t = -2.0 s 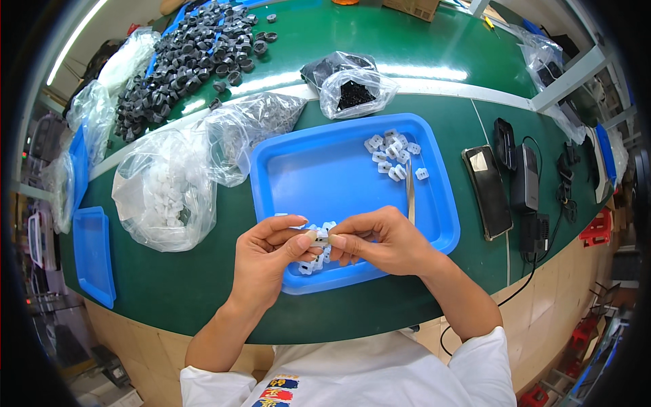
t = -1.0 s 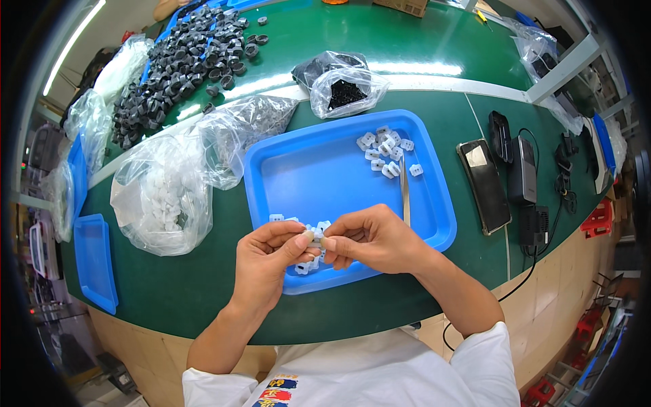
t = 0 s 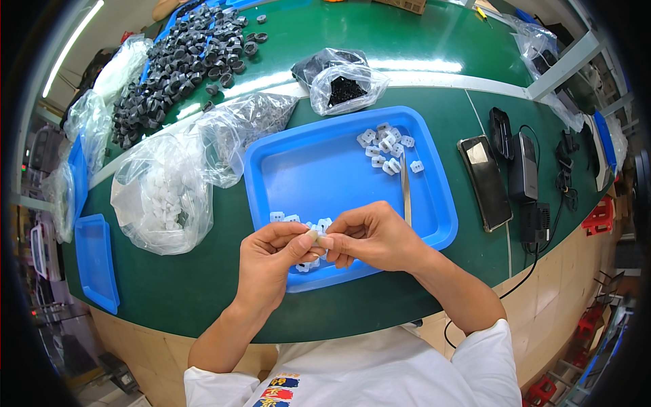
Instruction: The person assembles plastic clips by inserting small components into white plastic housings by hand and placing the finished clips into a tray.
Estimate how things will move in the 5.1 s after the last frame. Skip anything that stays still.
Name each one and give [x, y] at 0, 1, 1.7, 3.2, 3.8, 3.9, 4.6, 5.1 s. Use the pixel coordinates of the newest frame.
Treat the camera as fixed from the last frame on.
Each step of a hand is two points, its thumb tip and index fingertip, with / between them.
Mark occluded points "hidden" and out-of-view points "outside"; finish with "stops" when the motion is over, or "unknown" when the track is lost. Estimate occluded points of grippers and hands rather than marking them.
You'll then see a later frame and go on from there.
white plastic clip housing: hidden hidden hidden hidden hidden [297, 230] [308, 234] [310, 238]
small metal insert: hidden hidden hidden hidden [322, 221] [323, 226] [315, 238] hidden
left hand: [305, 237]/[306, 228] [225, 156]/[230, 140] [221, 162]/[222, 156] [264, 211]/[267, 186] [279, 227]/[291, 210] [287, 236]/[297, 219] [301, 242]/[291, 207] [299, 244]/[293, 216]
right hand: [324, 239]/[323, 246] [348, 192]/[344, 191] [345, 200]/[343, 196] [344, 206]/[342, 202] [331, 228]/[329, 225] [330, 233]/[329, 229] [322, 241]/[319, 240] [325, 244]/[322, 245]

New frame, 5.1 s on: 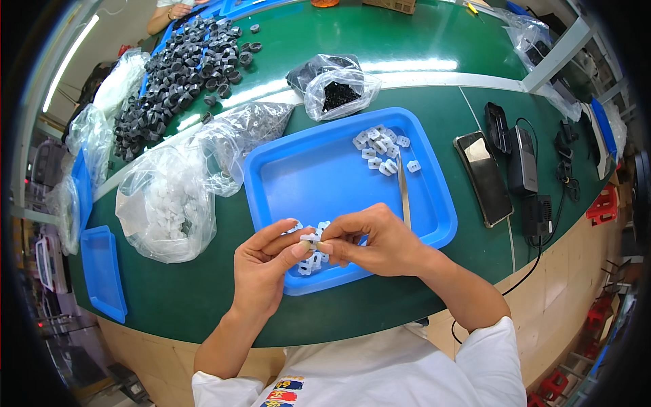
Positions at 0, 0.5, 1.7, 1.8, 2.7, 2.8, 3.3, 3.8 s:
left hand: [299, 247]/[293, 220] [303, 250]/[299, 226] [302, 245]/[304, 229] [302, 245]/[304, 229] [231, 162]/[238, 152] [234, 161]/[241, 146] [222, 153]/[222, 151] [206, 168]/[205, 155]
right hand: [325, 246]/[323, 247] [325, 247]/[324, 251] [327, 245]/[323, 246] [327, 245]/[323, 246] [349, 197]/[348, 179] [344, 211]/[340, 193] [334, 231]/[330, 216] [334, 230]/[327, 207]

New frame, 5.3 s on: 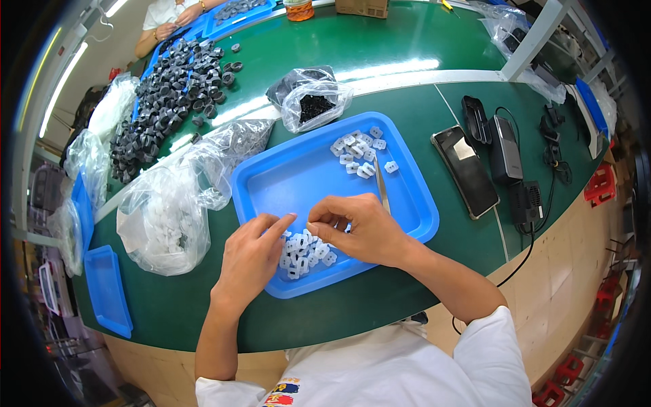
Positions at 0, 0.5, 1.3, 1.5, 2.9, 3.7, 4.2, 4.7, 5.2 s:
white plastic clip housing: hidden [296, 240] [290, 241] [287, 244] [326, 233] [300, 247] stops
small metal insert: [309, 223] [308, 234] [302, 239] [305, 248] hidden hidden hidden hidden hidden
left hand: [278, 242]/[291, 220] [293, 251]/[295, 231] [288, 252]/[271, 218] [288, 255]/[274, 223] [309, 247]/[310, 220] [293, 259]/[294, 243] [291, 256]/[294, 242] stops
right hand: [310, 227]/[313, 222] [313, 240]/[315, 238] [311, 242]/[302, 233] [311, 251]/[308, 247] [333, 239]/[338, 241] [311, 247]/[312, 250] [309, 248]/[308, 246] [312, 249]/[310, 253] [312, 249]/[310, 252]

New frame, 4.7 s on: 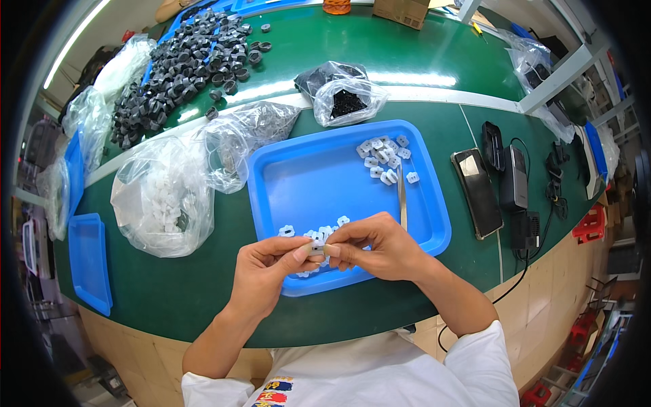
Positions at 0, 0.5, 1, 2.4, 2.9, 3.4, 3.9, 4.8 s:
white plastic clip housing: [317, 249] [318, 249] [323, 234] hidden hidden hidden hidden hidden
small metal insert: hidden hidden hidden [211, 161] [317, 244] [327, 227] [326, 231] [324, 238]
left hand: [300, 250]/[309, 240] [302, 250]/[311, 239] [294, 247]/[291, 219] [226, 154]/[225, 145] [312, 246]/[308, 221] [279, 222]/[281, 200] [301, 252]/[313, 230] [298, 241]/[307, 228]
right hand: [330, 249]/[325, 251] [329, 248]/[324, 251] [331, 244]/[325, 222] [350, 202]/[353, 192] [326, 248]/[317, 228] [335, 229]/[331, 235] [341, 220]/[339, 223] [329, 243]/[326, 243]

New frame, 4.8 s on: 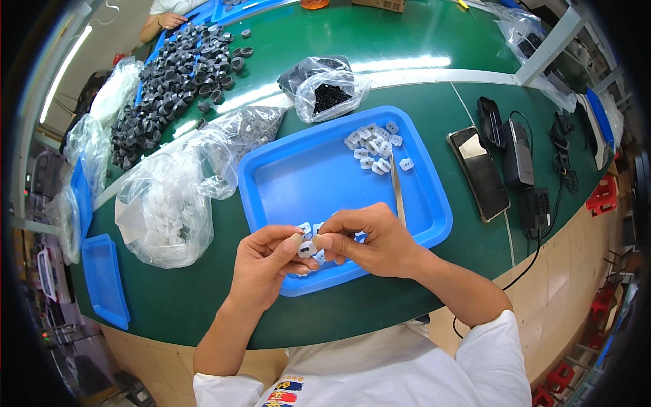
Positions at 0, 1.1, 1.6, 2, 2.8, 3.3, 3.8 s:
white plastic clip housing: [306, 248] [310, 238] [315, 241] [313, 245] [311, 239] [313, 240] [348, 179]
left hand: [291, 242]/[300, 228] [300, 248]/[300, 232] [305, 255]/[305, 237] [308, 254]/[308, 239] [297, 244]/[301, 231] [300, 245]/[304, 231] [265, 226]/[264, 207]
right hand: [319, 242]/[318, 241] [321, 234]/[326, 236] [321, 228]/[326, 234] [318, 236]/[327, 240] [322, 239]/[321, 239] [324, 242]/[321, 241] [347, 192]/[350, 171]

